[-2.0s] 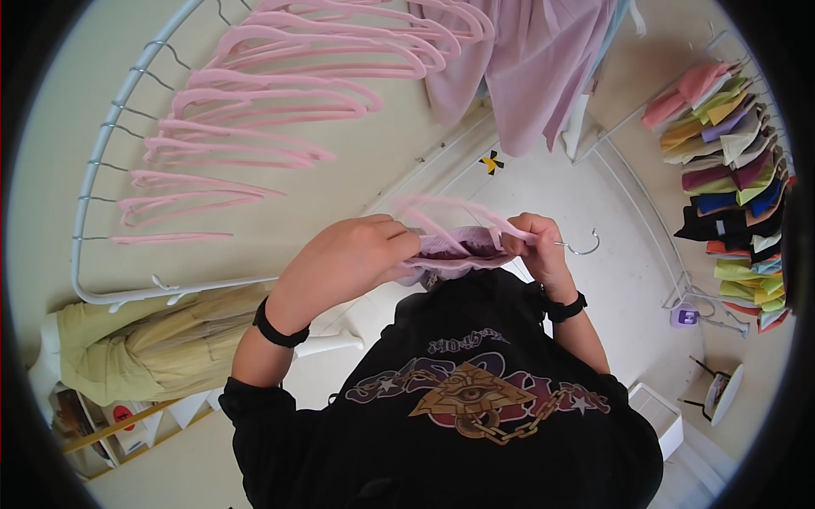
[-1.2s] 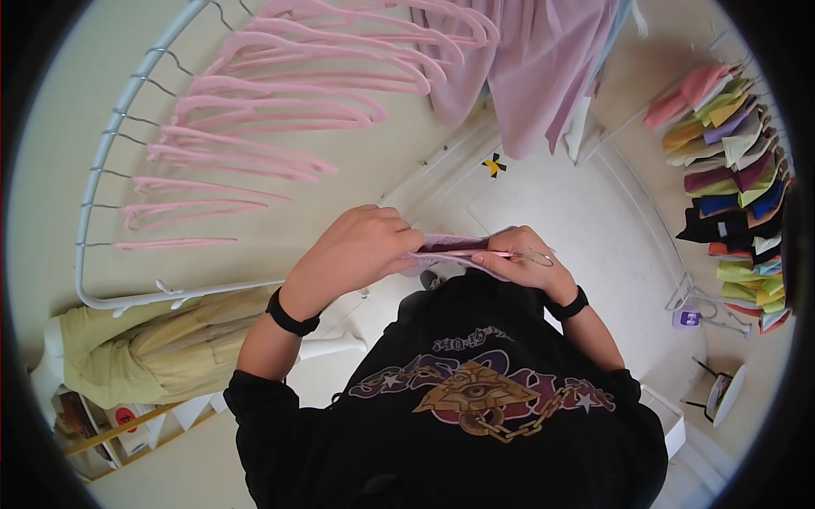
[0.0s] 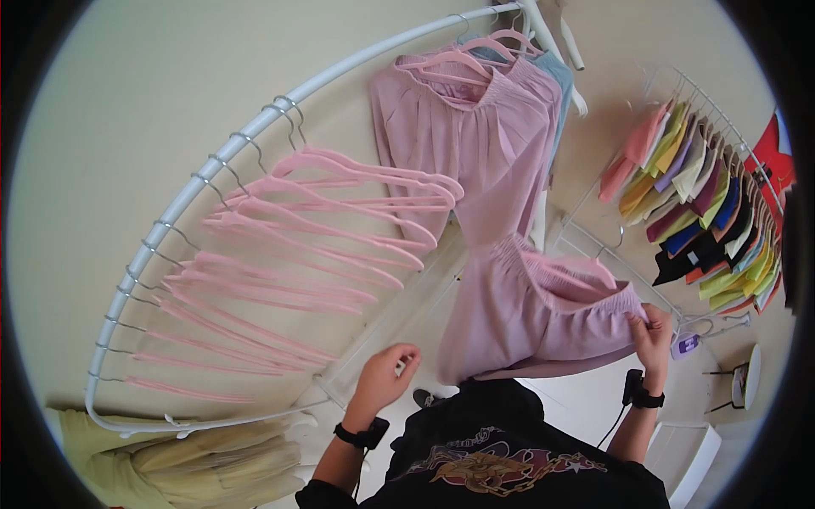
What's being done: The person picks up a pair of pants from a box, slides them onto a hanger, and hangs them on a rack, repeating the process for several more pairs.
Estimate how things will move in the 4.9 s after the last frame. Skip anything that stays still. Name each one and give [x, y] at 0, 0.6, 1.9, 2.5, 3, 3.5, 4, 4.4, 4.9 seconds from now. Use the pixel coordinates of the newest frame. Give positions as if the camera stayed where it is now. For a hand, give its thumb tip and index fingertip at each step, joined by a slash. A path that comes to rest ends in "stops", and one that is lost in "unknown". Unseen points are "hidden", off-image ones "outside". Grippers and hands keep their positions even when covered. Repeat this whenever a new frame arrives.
lilac pants: [535, 321] [459, 161] [455, 240] stops
pink hanger: [569, 267] [429, 90] hidden hidden hidden hidden hidden hidden hidden
left hand: [419, 361]/[415, 352] [428, 347]/[425, 344] outside outside outside unknown
right hand: [630, 315]/[630, 317] [508, 119]/[506, 120] outside outside outside unknown

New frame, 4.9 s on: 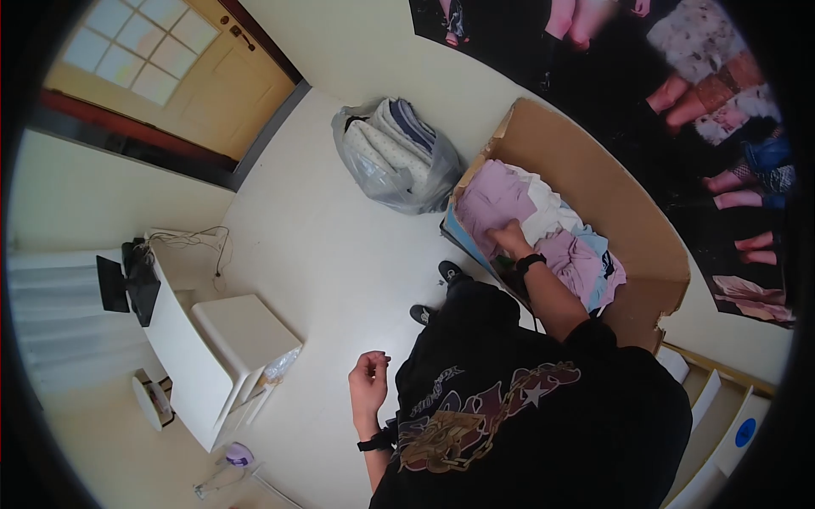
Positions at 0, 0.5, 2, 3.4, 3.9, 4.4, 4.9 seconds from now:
lilac pants: [493, 201] [494, 199] outside outside outside outside outside
left hand: [380, 357]/[382, 356] [400, 343]/[400, 345] outside/[382, 503] outside outside outside outside
right hand: [484, 233]/[502, 224] [479, 224]/[485, 224] outside outside outside outside outside

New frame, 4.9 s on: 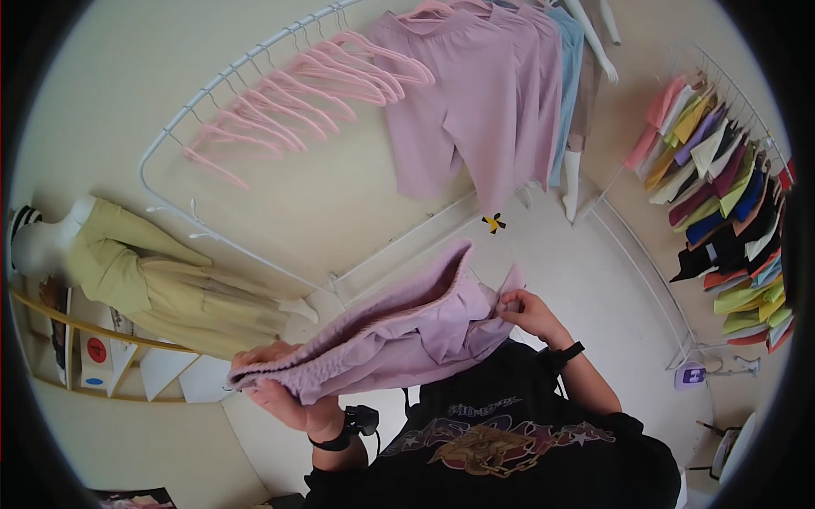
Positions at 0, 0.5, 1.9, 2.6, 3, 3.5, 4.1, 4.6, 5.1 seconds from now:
lilac pants: [395, 333] [372, 306] [388, 252] [377, 301] [392, 339] [390, 368] [398, 339] [411, 290] [417, 277]
pink hanger: [385, 56] [385, 56] [454, 74] [399, 114] [364, 227] [337, 340] [374, 321] [385, 259] [409, 196]
left hand: [261, 389]/[244, 343] [295, 279]/[279, 274] [336, 222]/[334, 193] [342, 329]/[328, 293] [356, 378]/[334, 349] [340, 407]/[333, 403] [348, 379]/[344, 374] [367, 313]/[355, 310] [379, 263]/[375, 261]
right hand: [501, 316]/[502, 303] [458, 120]/[456, 108] [489, 102]/[484, 103] [425, 94]/[418, 131] [343, 265]/[363, 280] [340, 285]/[352, 309] [370, 307]/[382, 298] [383, 242]/[400, 241] [410, 186]/[399, 193]

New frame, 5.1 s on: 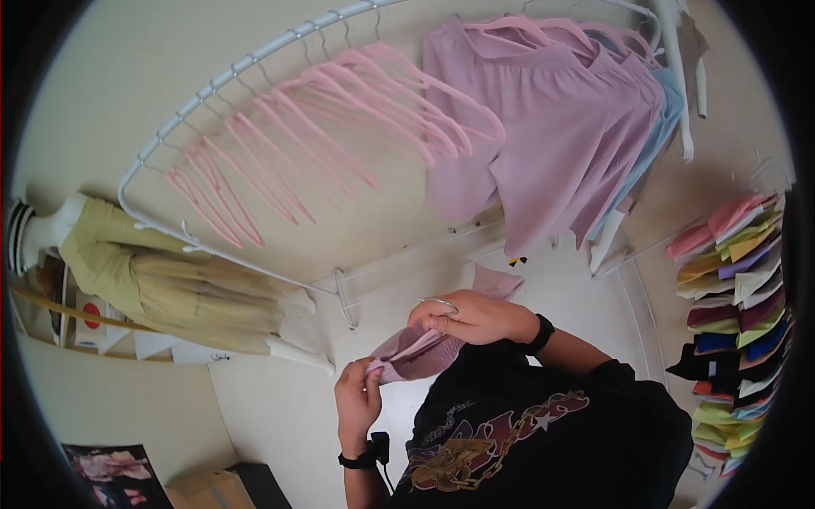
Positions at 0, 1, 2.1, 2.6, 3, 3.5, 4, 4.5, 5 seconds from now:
lilac pants: [418, 352] [552, 256] [449, 205] stops
pink hanger: [423, 336] [588, 182] hidden hidden hidden hidden hidden hidden hidden
left hand: [376, 369]/[372, 362] [427, 344]/[422, 323] [408, 389]/[401, 382] [374, 452]/[369, 447] [376, 508]/[379, 504] outside outside outside outside
right hand: [427, 322]/[413, 317] [646, 217]/[651, 207] [491, 78]/[499, 60] [337, 447]/[333, 445] [302, 504]/[301, 502] [233, 499]/[235, 497] [209, 497]/[209, 495] outside outside

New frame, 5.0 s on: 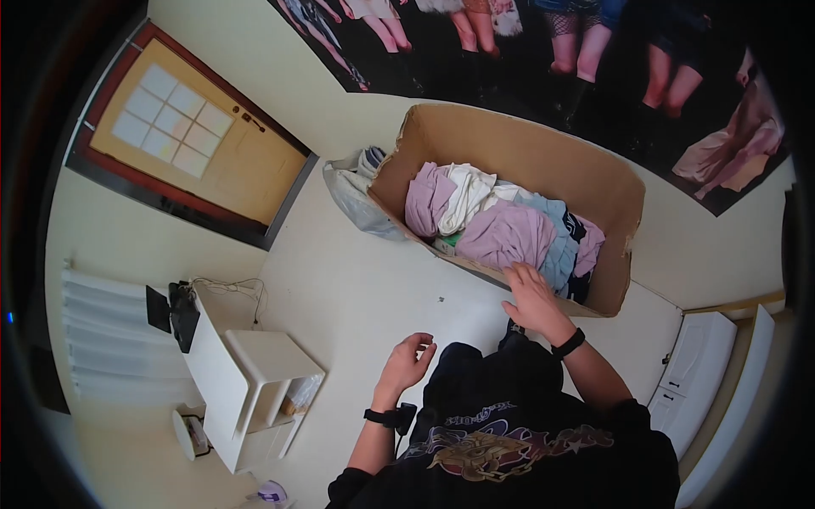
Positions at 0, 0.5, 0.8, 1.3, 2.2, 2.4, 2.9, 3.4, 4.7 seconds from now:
lilac pants: [428, 199] [428, 199] [430, 190] [432, 191] [456, 257] [500, 456] outside outside hidden
left hand: [434, 345]/[428, 339] [435, 197]/[431, 199] [435, 206]/[430, 208] [423, 198]/[418, 198] [417, 240]/[438, 211] [475, 411]/[498, 418] outside outside unknown
right hand: [506, 302]/[508, 270] [503, 296]/[508, 275] [480, 264]/[498, 256] [470, 268]/[490, 264] [494, 363]/[542, 346] [465, 473]/[526, 490] outside outside unknown

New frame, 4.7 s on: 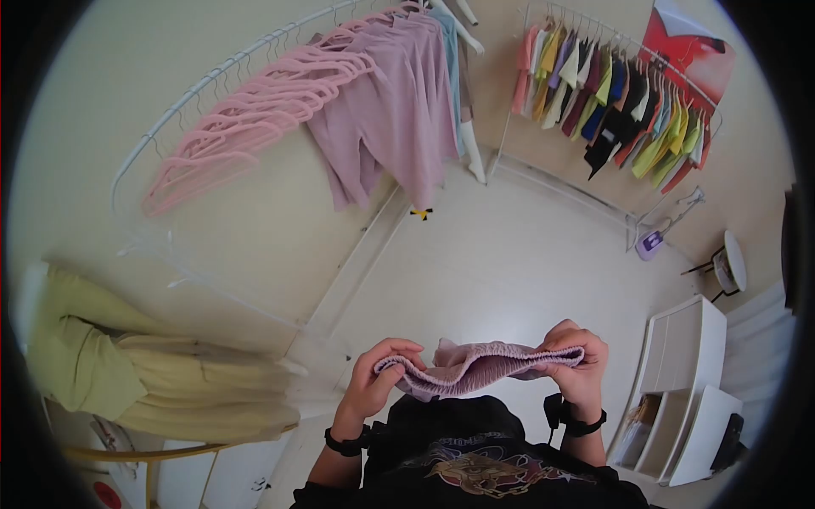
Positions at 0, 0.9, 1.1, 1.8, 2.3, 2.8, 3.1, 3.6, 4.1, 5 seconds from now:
lilac pants: [478, 366] [400, 160] [390, 150] [339, 134] [354, 132] [400, 105] [398, 115] [397, 133] [412, 122] [402, 118]
pink hanger: hidden [331, 56] [331, 56] [315, 42] [432, 56] [457, 70] [403, 106] [406, 132] [409, 123] [405, 103]
left hand: [399, 370]/[417, 349] [365, 172]/[368, 168] [357, 162]/[358, 155] [321, 140]/[324, 132] [332, 137]/[336, 129] [379, 109]/[384, 101] [374, 110]/[377, 103] [357, 130]/[357, 128] [385, 118]/[384, 116] [361, 114]/[357, 112]
right hand: [536, 366]/[551, 349] [440, 144]/[435, 140] [414, 128]/[407, 126] [355, 42]/[354, 46] [455, 82]/[453, 87] [446, 85]/[439, 96] [431, 106]/[430, 111] [431, 126]/[441, 135] [412, 123]/[423, 128] [451, 117]/[455, 117]

